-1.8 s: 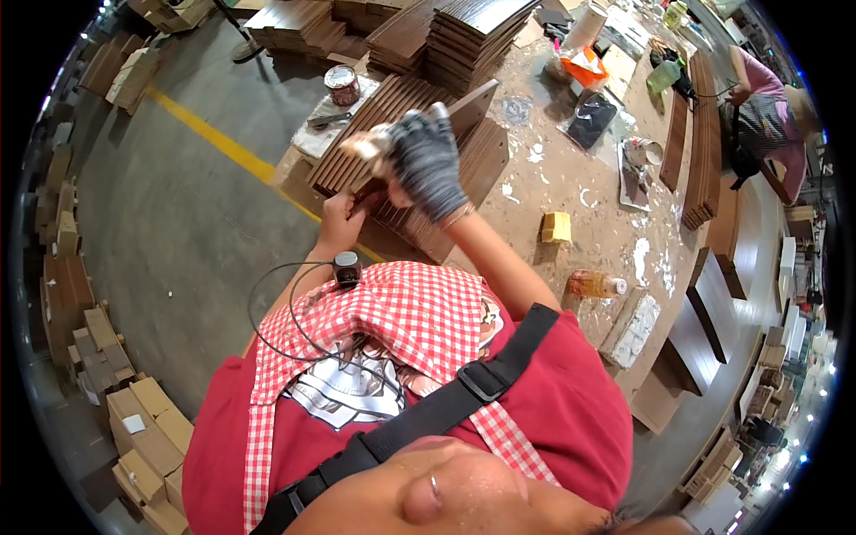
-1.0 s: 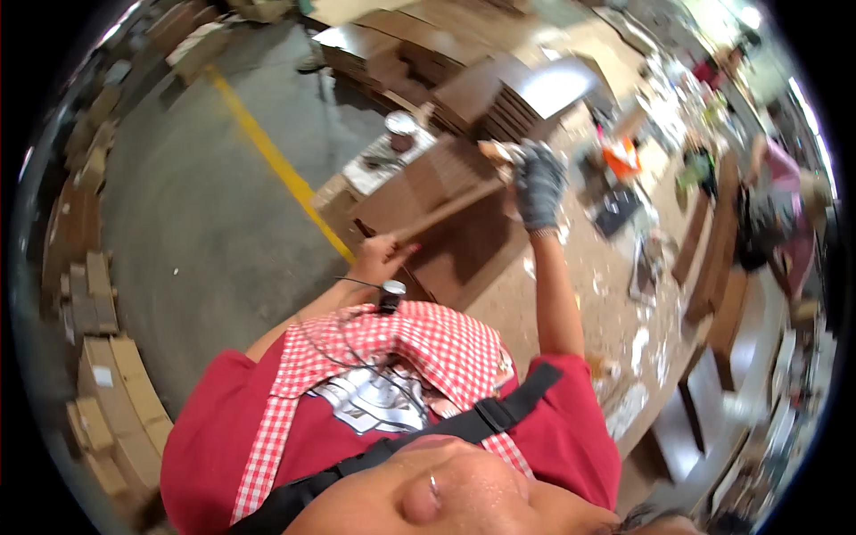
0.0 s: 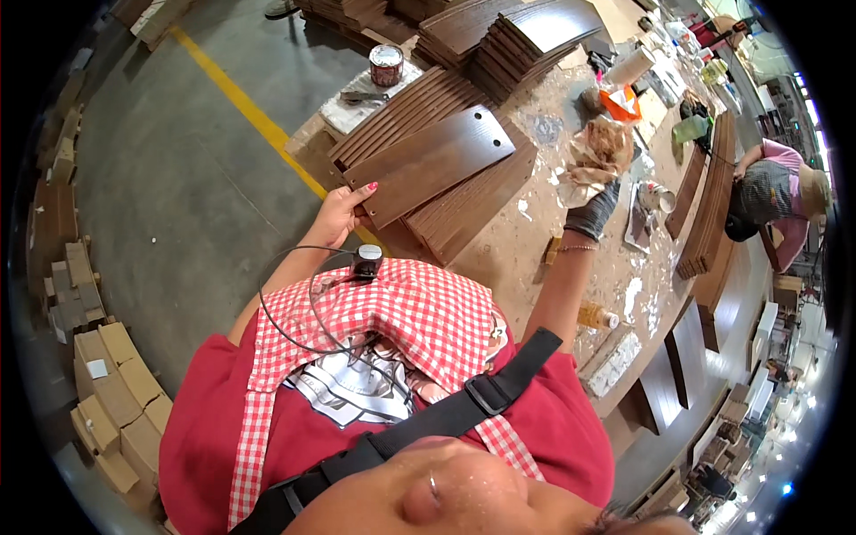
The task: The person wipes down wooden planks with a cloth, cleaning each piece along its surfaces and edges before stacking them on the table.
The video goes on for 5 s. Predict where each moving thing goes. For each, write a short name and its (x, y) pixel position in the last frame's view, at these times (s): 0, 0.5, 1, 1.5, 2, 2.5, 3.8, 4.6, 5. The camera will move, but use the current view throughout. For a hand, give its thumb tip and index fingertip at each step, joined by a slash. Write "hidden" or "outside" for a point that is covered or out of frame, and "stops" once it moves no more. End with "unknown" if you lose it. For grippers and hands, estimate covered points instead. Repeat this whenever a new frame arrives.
dark wooden plank with drilled holes: (431, 163) (444, 159) (442, 163) (443, 169) (452, 166) (451, 159) (426, 177) (457, 169) (433, 181)
stained white cloth: (598, 154) (384, 158) (394, 184) (540, 179) (559, 231) (555, 233) (498, 144) (397, 165) (450, 154)
left hand: (371, 186)/(376, 190) (335, 162)/(375, 200) (358, 176)/(373, 199) (365, 177)/(373, 186) (363, 162)/(374, 169) (373, 160)/(375, 158) (384, 233)/(352, 164) (386, 234)/(358, 169) (390, 233)/(365, 165)
right hand: (617, 172)/(601, 156) (398, 185)/(397, 135) (412, 195)/(410, 180) (541, 180)/(544, 176) (560, 228)/(555, 226) (550, 232)/(546, 234) (515, 139)/(519, 130) (407, 178)/(400, 153) (452, 167)/(454, 139)

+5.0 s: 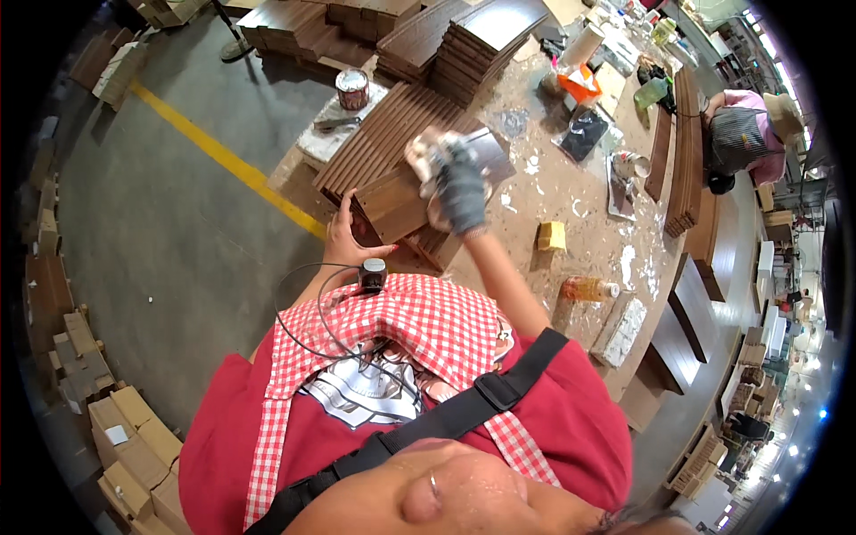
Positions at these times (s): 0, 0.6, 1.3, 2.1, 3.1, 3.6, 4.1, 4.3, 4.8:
stained white cloth: (432, 160) (480, 243) (464, 257) stops
small metal putty scraper: (336, 123) (336, 123) (336, 123) (319, 116) (324, 117) (335, 109) (321, 112) (308, 118) (363, 121)
left hand: (390, 248)/(353, 188) (317, 153)/(295, 130) (295, 151)/(267, 129) (289, 140)/(278, 122) (289, 142)/(281, 125) (285, 143)/(276, 126) (287, 140)/(279, 127) (287, 141)/(280, 128) (322, 149)/(318, 130)
right hand: (437, 173)/(433, 146) (493, 241)/(493, 223) (545, 141)/(582, 138) (532, 135)/(569, 130) (574, 141)/(599, 160) (570, 137)/(600, 160) (569, 117)/(583, 139) (520, 121)/(537, 135) (382, 150)/(390, 111)

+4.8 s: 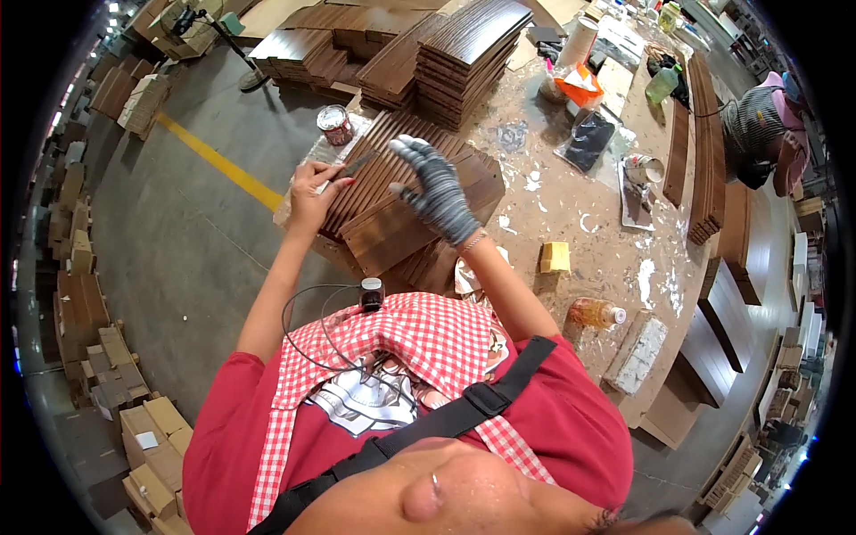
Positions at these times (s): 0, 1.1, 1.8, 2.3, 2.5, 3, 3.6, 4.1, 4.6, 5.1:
small metal putty scraper: (348, 170) (519, 239) (514, 226) (488, 204) (467, 203) (436, 200) (421, 203) (428, 203) (402, 263) (410, 265)
small cap of brown filler: hidden (389, 202) (389, 202) (389, 202) (389, 202) (401, 200) (389, 205) (355, 172) (341, 164) (346, 166)
left hand: (346, 183)/(341, 166) (548, 167)/(566, 137) (515, 186)/(536, 148) (388, 212)/(385, 179) (398, 221)/(388, 190) (418, 217)/(413, 195) (409, 221)/(403, 202) (375, 185)/(365, 173) (352, 171)/(337, 158) (383, 226)/(379, 216)
right hand: (398, 182)/(400, 145) (524, 262)/(534, 244) (522, 249)/(527, 231) (494, 224)/(494, 206) (479, 217)/(476, 203) (443, 203)/(444, 196) (434, 209)/(431, 199) (437, 211)/(432, 192) (409, 267)/(404, 249) (420, 269)/(413, 253)

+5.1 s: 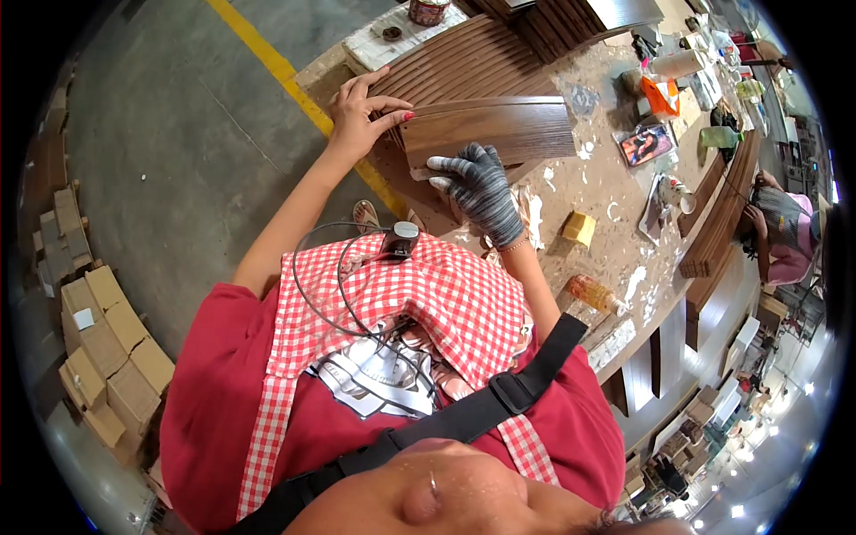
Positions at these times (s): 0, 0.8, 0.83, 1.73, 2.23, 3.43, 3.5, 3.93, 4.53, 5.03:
small metal putty scraper: (424, 173) (427, 174) (427, 174) (429, 172) (427, 171) (427, 58) (415, 45) (396, 36) (388, 40) (408, 40)
right hand: (438, 183)/(436, 162) (440, 183)/(439, 163) (440, 183)/(439, 163) (439, 182)/(440, 161) (436, 182)/(436, 160) (438, 65)/(435, 51) (428, 53)/(424, 42) (422, 46)/(408, 35) (406, 46)/(399, 35) (520, 197)/(536, 176)

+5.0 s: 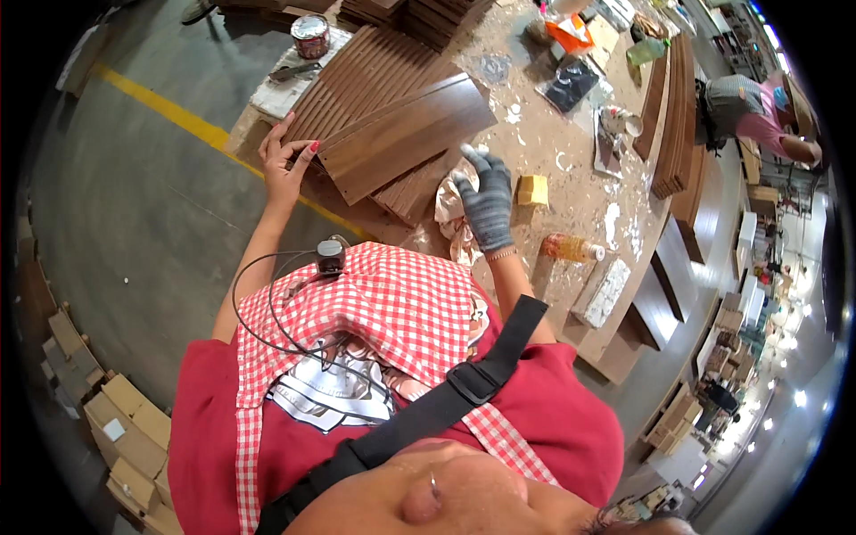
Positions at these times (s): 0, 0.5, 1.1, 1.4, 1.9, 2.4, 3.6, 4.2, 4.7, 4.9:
dark wooden plank with drilled holes: (407, 135) (407, 135) (407, 135) (407, 135) (427, 127) (407, 147) (402, 141) (414, 143) (412, 139) (415, 134)
stained white cloth: (455, 214) (467, 177) (349, 193) (355, 211) (349, 135) (442, 111) (517, 118) (368, 115) (544, 112) (566, 121)
left hand: (318, 149)/(315, 142) (321, 147)/(318, 139) (331, 142)/(328, 138) (329, 142)/(326, 138) (343, 175)/(345, 186) (351, 175)/(347, 189) (349, 160)/(347, 143) (343, 171)/(344, 143) (337, 177)/(345, 150) (338, 173)/(352, 146)
right hand: (458, 176)/(466, 151) (482, 199)/(477, 170) (366, 210)/(346, 197) (381, 229)/(357, 218) (372, 135)/(361, 112) (439, 121)/(447, 91) (517, 122)/(528, 111) (389, 116)/(389, 95) (566, 115)/(556, 105) (572, 126)/(565, 113)

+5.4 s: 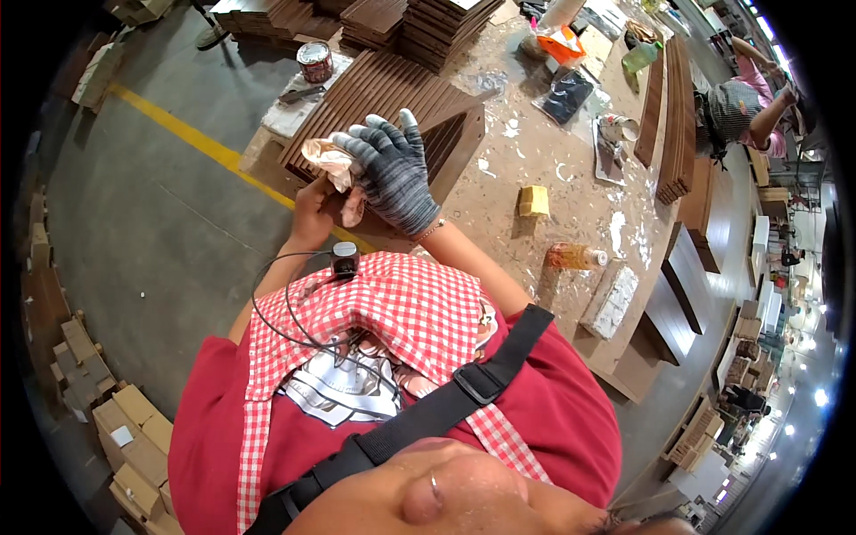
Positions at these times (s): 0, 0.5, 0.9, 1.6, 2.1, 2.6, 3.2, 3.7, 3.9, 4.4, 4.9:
dark wooden plank with drilled holes: (421, 131) (408, 161) (396, 168) (399, 179) (405, 167) (396, 168) (398, 178) (396, 180) (414, 171) (399, 180) (401, 177)
stained white cloth: (334, 166) (567, 130) (464, 127) (394, 150) (480, 180) (476, 218) stops
yellow sanding sponge: (534, 201) (534, 201) (534, 201) (534, 201) (534, 201) (533, 198) (340, 159) (341, 151) (339, 163) (464, 124) (495, 118)
left hand: (343, 192)/(348, 171) (338, 200)/(364, 183) (303, 202)/(307, 172) (338, 209)/(339, 204) (343, 189)/(345, 187) (341, 170)/(342, 165) (352, 179)/(353, 176) (358, 187)/(355, 182) (351, 190)/(350, 181) (350, 189)/(348, 181) (333, 185)/(331, 173)
right hand: (356, 164)/(342, 138) (587, 127)/(579, 112) (491, 119)/(498, 105) (414, 171)/(405, 143) (475, 206)/(492, 182) (522, 202)/(552, 187) (351, 167)/(357, 135) (356, 159)/(355, 130) (344, 174)/(342, 147) (461, 128)/(468, 118) (491, 122)/(501, 117)

